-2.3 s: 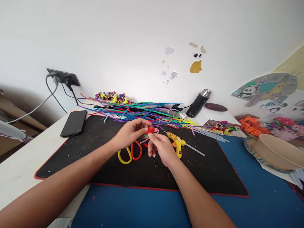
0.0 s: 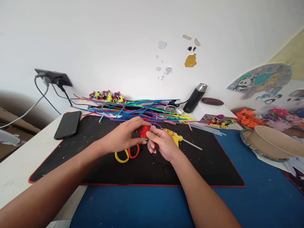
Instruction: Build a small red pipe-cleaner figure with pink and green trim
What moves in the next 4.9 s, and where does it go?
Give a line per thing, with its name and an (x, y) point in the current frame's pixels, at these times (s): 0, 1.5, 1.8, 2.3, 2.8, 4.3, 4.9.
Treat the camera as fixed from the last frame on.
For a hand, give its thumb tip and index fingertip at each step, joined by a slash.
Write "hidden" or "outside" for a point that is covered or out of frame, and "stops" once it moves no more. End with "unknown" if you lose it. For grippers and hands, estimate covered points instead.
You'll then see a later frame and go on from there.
left hand: (147, 140)/(151, 128) (145, 135)/(152, 125) (149, 139)/(154, 124) (145, 134)/(152, 126) (143, 137)/(151, 127) stops

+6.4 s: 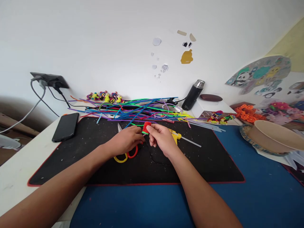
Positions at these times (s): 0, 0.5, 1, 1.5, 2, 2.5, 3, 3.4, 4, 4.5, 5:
red pipe-cleaner coil with green end: (146, 128) (145, 129) (141, 128) (138, 131) (139, 135) (140, 136) (139, 138) stops
tiny red pipe-cleaner piece: hidden hidden hidden (130, 121) (141, 128) (141, 129) (140, 131) stops
left hand: (141, 140)/(143, 143) (139, 143)/(141, 145) (140, 143)/(143, 146) (132, 122)/(133, 122) (143, 128)/(144, 128) (143, 128)/(144, 129) (143, 131)/(143, 131) (144, 131)/(143, 131) (141, 132)/(146, 130) (139, 133)/(143, 134) (141, 133)/(143, 133)
right hand: (146, 126)/(145, 130) (145, 128)/(144, 130) (143, 128)/(143, 132) (141, 131)/(140, 135) (141, 135)/(141, 137) (140, 135)/(141, 137) (140, 137)/(140, 138) stops

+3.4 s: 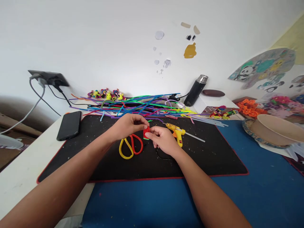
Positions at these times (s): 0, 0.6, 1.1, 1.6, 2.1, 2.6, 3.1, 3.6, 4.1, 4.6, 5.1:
tiny red pipe-cleaner piece: (148, 127) (146, 128) (145, 130) (146, 128) (146, 128) (147, 128) (147, 129) (145, 130) (142, 120) (141, 117) (142, 118)
left hand: (149, 127)/(148, 128) (147, 128)/(151, 127) (145, 130)/(148, 130) (147, 129)/(148, 129) (148, 129)/(148, 128) (149, 128)/(149, 128) (148, 129)/(149, 130) (147, 130)/(148, 132) (145, 122)/(145, 123) (144, 117)/(143, 119) (145, 117)/(145, 119)
right hand: (145, 133)/(145, 136) (144, 135)/(145, 136) (144, 136)/(145, 138) (144, 134)/(145, 137) (146, 133)/(144, 135) (145, 134)/(145, 136) (145, 135)/(144, 137) (144, 137)/(144, 140) (145, 136)/(145, 139) (142, 137)/(144, 139) (179, 137)/(183, 143)

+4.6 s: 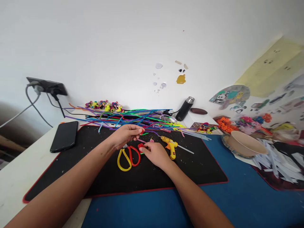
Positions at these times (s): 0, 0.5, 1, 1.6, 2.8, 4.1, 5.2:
tiny red pipe-cleaner piece: (143, 130) (144, 131) (145, 132) (137, 124) (146, 129) stops
yellow hot glue gun: (170, 144) (171, 145) (172, 143) (163, 130) (166, 136) stops
left hand: (145, 131)/(143, 132) (146, 131)/(145, 132) (147, 132)/(146, 133) (139, 124)/(138, 124) (149, 129)/(146, 129) stops
right hand: (140, 149)/(141, 151) (172, 149)/(176, 154) (170, 145)/(174, 151) (160, 132)/(155, 133) (162, 136)/(158, 147) stops

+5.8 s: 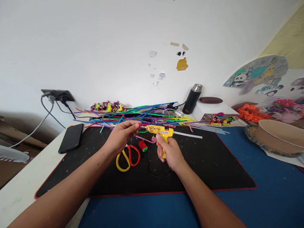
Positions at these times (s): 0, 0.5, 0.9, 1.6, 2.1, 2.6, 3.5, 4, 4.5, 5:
tiny red pipe-cleaner piece: (140, 125) (141, 126) (142, 127) (141, 126) (140, 125) (141, 127) (131, 118) (141, 127) (148, 135) (153, 141)
yellow hot glue gun: (162, 132) (162, 133) (163, 132) (163, 132) (162, 133) (162, 133) (170, 131) (185, 142) stops
left hand: (142, 124)/(140, 124) (142, 125)/(141, 124) (143, 126)/(142, 126) (142, 125)/(141, 125) (142, 124)/(140, 124) (141, 125)/(141, 124) (130, 116)/(133, 117) (141, 125)/(142, 126) (149, 134)/(150, 134) (152, 139)/(155, 139)
right hand: (157, 133)/(158, 146) (156, 134)/(157, 146) (157, 133)/(157, 146) (157, 133)/(157, 145) (156, 134)/(157, 146) (156, 134)/(155, 146) (164, 132)/(162, 139) (182, 137)/(182, 147) (170, 144)/(168, 149) (156, 139)/(155, 145)

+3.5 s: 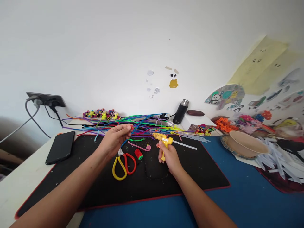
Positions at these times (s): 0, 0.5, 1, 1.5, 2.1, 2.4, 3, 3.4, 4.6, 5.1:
red pipe-cleaner coil with green end: (139, 154) (139, 154) (139, 154) (139, 154) (139, 154) (139, 154) (139, 154) (141, 152) (148, 149) (151, 151)
tiny red pipe-cleaner piece: (132, 128) (141, 136) (148, 143) (151, 149) (151, 150) (149, 150) (150, 147) (151, 147) stops
yellow hot glue gun: (164, 140) (176, 149) stops
left hand: (132, 126)/(132, 126) (142, 135)/(142, 135) (149, 142)/(149, 142) (151, 146)/(153, 147) (151, 148)/(153, 150) (149, 147)/(152, 149) (141, 151)/(130, 154) (143, 157)/(138, 153) (152, 154)/(150, 147) (154, 157)/(152, 146)
right hand: (159, 140)/(157, 146) (174, 145)/(173, 154) (165, 151)/(162, 156) (154, 147)/(152, 152) (152, 148)/(151, 154) (150, 148)/(151, 152) (151, 146)/(151, 150) (151, 146)/(151, 150) (153, 144)/(152, 147) (154, 144)/(153, 147)

